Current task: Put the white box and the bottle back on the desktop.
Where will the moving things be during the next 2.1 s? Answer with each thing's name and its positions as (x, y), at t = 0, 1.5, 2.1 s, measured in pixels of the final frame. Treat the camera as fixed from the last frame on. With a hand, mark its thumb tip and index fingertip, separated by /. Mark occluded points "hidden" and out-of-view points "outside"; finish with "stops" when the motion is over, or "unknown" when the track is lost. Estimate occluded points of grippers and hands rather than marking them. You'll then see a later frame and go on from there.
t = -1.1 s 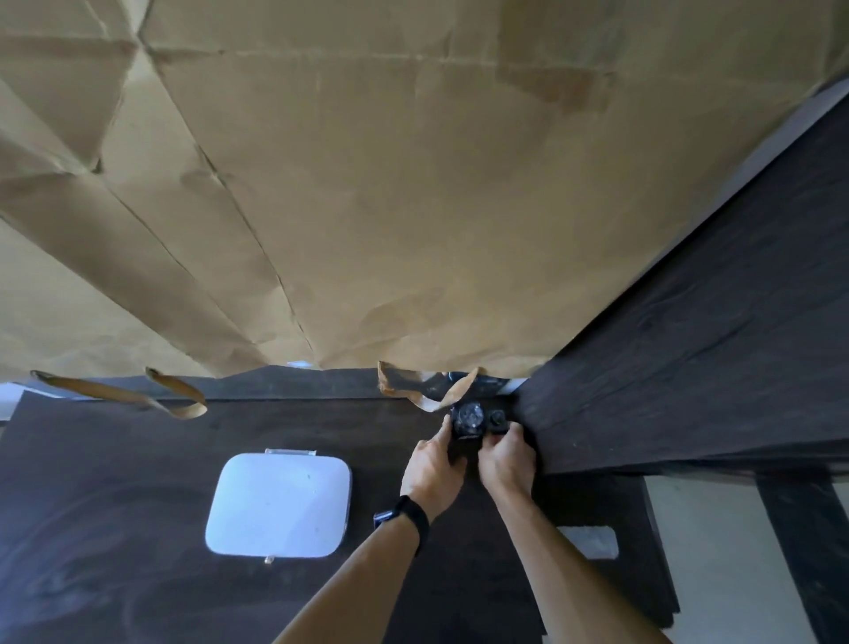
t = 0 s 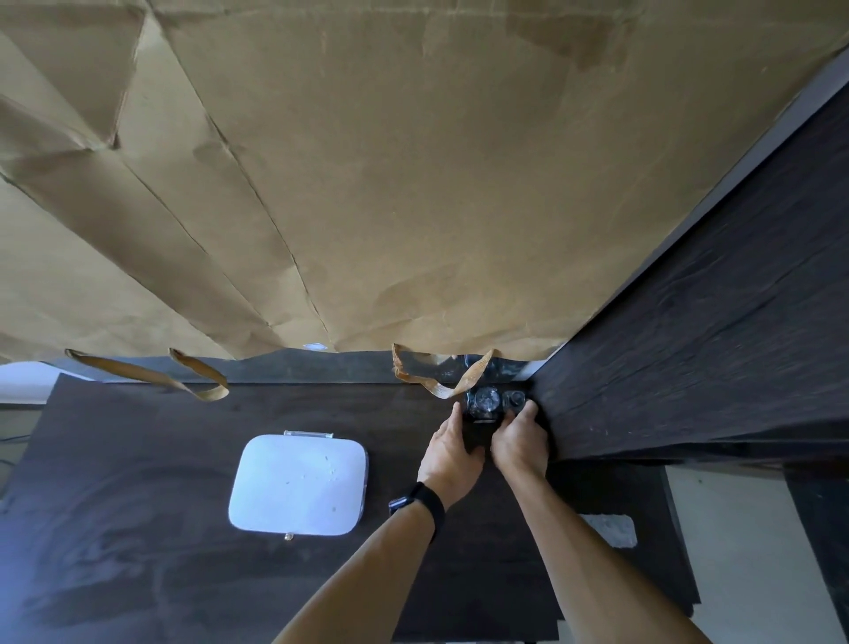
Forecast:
small dark glass bottle: (515, 401) (524, 417) hidden
left hand: (478, 448)/(461, 404) (400, 580)/(396, 529) (827, 574)/outside
right hand: (510, 415)/(521, 410) (505, 539)/(498, 513) outside

